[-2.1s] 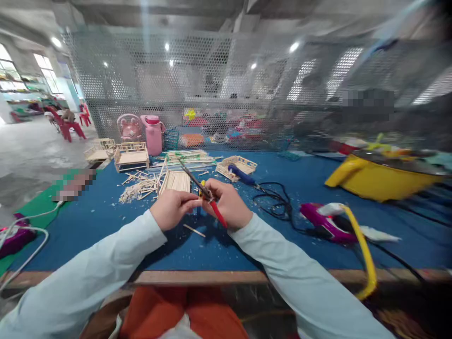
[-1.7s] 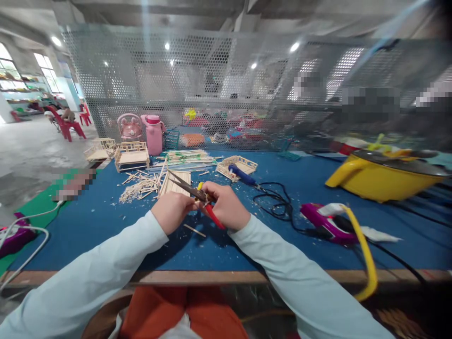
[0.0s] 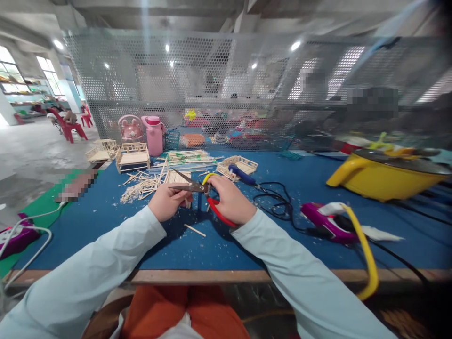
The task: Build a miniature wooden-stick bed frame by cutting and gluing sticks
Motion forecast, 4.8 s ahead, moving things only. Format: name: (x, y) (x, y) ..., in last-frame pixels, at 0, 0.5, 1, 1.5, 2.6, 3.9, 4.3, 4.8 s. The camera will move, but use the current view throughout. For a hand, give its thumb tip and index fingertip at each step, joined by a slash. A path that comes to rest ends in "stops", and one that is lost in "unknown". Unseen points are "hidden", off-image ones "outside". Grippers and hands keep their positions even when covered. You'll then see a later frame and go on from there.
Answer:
red and yellow handled scissors: (206, 189) (206, 193) (212, 201) (205, 195) (200, 197) (254, 208) (275, 206) (275, 206)
blue handled cutting pliers: (199, 202) (199, 202) (199, 202) (199, 202) (199, 202) (199, 202) (211, 190) (214, 166)
small bunch of short wooden sticks: (191, 192) (190, 192) (190, 191) (189, 195) (188, 194) (194, 192) (195, 193) (205, 197)
left hand: (196, 191)/(194, 198) (192, 193)/(190, 204) (193, 194)/(191, 200) (189, 193)/(193, 201) (189, 192)/(190, 202) (202, 194)/(199, 200) (205, 197)/(200, 203) (210, 197)/(210, 206)
right hand: (207, 199)/(203, 187) (211, 200)/(208, 198) (217, 206)/(213, 209) (206, 202)/(202, 196) (206, 202)/(203, 196) (257, 213)/(265, 218) (226, 197)/(232, 201) (230, 175)/(232, 182)

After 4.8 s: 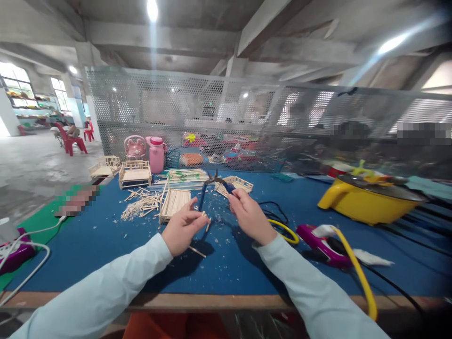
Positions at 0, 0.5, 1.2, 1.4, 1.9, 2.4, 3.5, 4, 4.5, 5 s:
red and yellow handled scissors: (278, 229) (278, 229) (278, 229) (278, 229) (278, 229) (278, 229) (278, 229) (278, 229) (253, 224) (254, 219)
blue handled cutting pliers: (215, 187) (220, 197) (207, 210) (207, 211) (206, 213) (204, 214) (210, 222) (210, 210) (202, 226) (202, 226)
small bunch of short wooden sticks: (204, 216) (210, 228) (196, 209) (197, 210) (198, 213) (198, 214) (203, 220) (194, 211) stops
left hand: (210, 216)/(209, 225) (216, 228)/(213, 241) (202, 209)/(203, 218) (203, 210)/(204, 219) (205, 213)/(205, 221) (205, 214)/(205, 223) (208, 222)/(204, 233) (207, 215)/(202, 216) (201, 209)/(199, 211) (201, 213)/(200, 213)
right hand: (228, 195)/(229, 202) (220, 215)/(199, 199) (228, 223)/(204, 203) (227, 224)/(206, 202) (226, 224)/(207, 201) (226, 225)/(203, 208) (228, 235)/(220, 238) (207, 215)/(217, 206) (260, 228)/(258, 221) (261, 225)/(254, 215)

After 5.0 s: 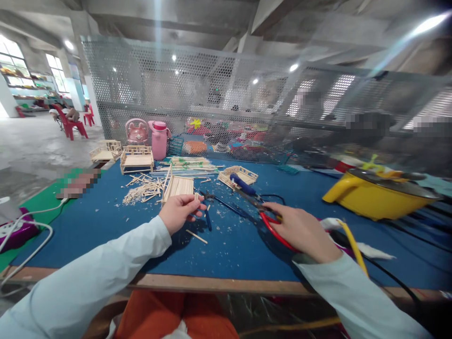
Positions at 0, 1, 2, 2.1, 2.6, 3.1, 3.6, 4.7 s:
red and yellow handled scissors: (261, 209) (215, 206) (221, 204) (221, 206) (218, 209) hidden hidden hidden
small bunch of short wooden sticks: (197, 197) (196, 205) (199, 201) (198, 203) (197, 206) (199, 198) (202, 202) (198, 200)
left hand: (204, 201)/(203, 201) (210, 211)/(206, 214) (211, 205)/(208, 206) (212, 206)/(210, 207) (212, 211)/(209, 212) (208, 204)/(199, 185) (205, 199)/(198, 182) (206, 210)/(203, 198)
right hand: (265, 216)/(258, 205) (215, 231)/(213, 203) (215, 230)/(211, 204) (215, 233)/(211, 203) (214, 230)/(215, 206) (206, 193)/(210, 182) (204, 195)/(208, 180) (200, 204)/(201, 192)

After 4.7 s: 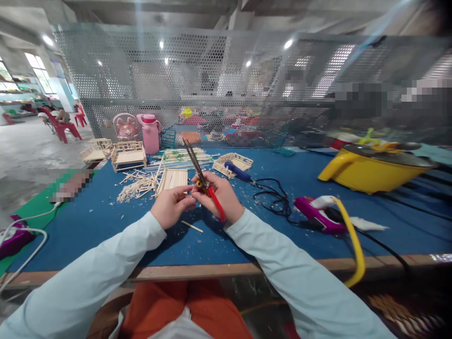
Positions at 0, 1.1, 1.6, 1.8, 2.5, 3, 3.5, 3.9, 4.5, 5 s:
left hand: (201, 200)/(198, 189) (195, 187)/(191, 187) (192, 188)/(190, 189) (196, 190)/(193, 193) (197, 189)/(189, 193) (198, 191)/(194, 196) (197, 190)/(194, 193) (194, 185)/(193, 188) (190, 182)/(187, 190) (194, 186)/(194, 190)
right hand: (194, 194)/(193, 182) (202, 191)/(195, 180) (195, 197)/(194, 178) (188, 204)/(191, 181) (188, 201)/(192, 181) (185, 205)/(190, 183) (192, 195)/(196, 177) (188, 196)/(193, 181) (184, 200)/(190, 183) (184, 197)/(190, 182)

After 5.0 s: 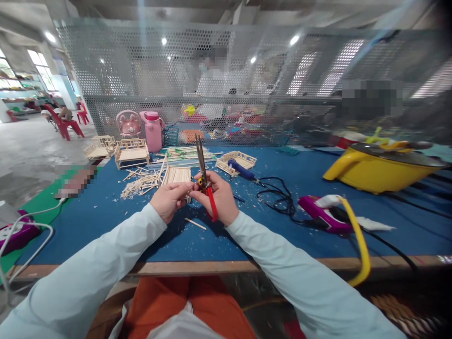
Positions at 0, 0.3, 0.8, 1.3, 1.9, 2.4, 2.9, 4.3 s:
red and yellow handled scissors: (206, 182) (204, 181) (203, 184) (213, 190) (213, 192) (213, 193) (214, 194) (218, 167)
left hand: (197, 183)/(197, 188) (198, 185)/(198, 188) (197, 189)/(197, 188) (195, 192)/(199, 187) (192, 194)/(202, 190) (195, 195)/(204, 191) (196, 199)/(205, 194) (199, 186)/(201, 194)
right hand: (188, 194)/(194, 179) (188, 194)/(193, 179) (190, 195)/(194, 179) (209, 203)/(207, 186) (211, 206)/(205, 188) (214, 206)/(204, 189) (219, 205)/(206, 192) (204, 178)/(205, 165)

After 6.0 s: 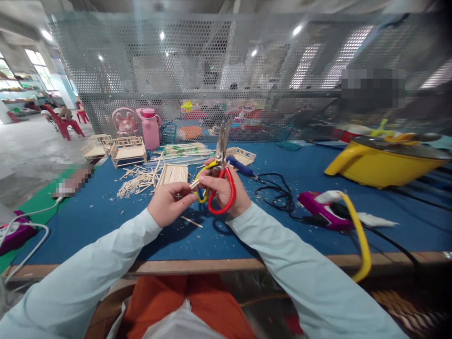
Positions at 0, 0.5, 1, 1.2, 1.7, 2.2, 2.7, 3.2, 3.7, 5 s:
red and yellow handled scissors: (220, 168) (216, 168) (207, 174) (205, 176) (223, 187) (243, 197) stops
small bunch of short wooden sticks: (196, 185) (194, 187) (192, 185) (190, 187) (190, 183) (188, 186) (193, 188) (192, 186) (190, 183) (197, 195)
left hand: (199, 195)/(198, 194) (192, 192)/(193, 193) (197, 195)/(193, 175) (196, 195)/(192, 173) (194, 186)/(189, 184) (197, 188)/(191, 191) (187, 178)/(188, 172) (198, 188)/(182, 163) (195, 184)/(180, 162) (196, 183)/(190, 184)
right hand: (199, 179)/(206, 164) (199, 181)/(202, 166) (192, 191)/(196, 175) (190, 189)/(194, 174) (228, 189)/(228, 186) (189, 196)/(186, 182) (194, 191)/(190, 181) (189, 195)/(188, 175) (205, 179)/(202, 182) (198, 189)/(198, 191)

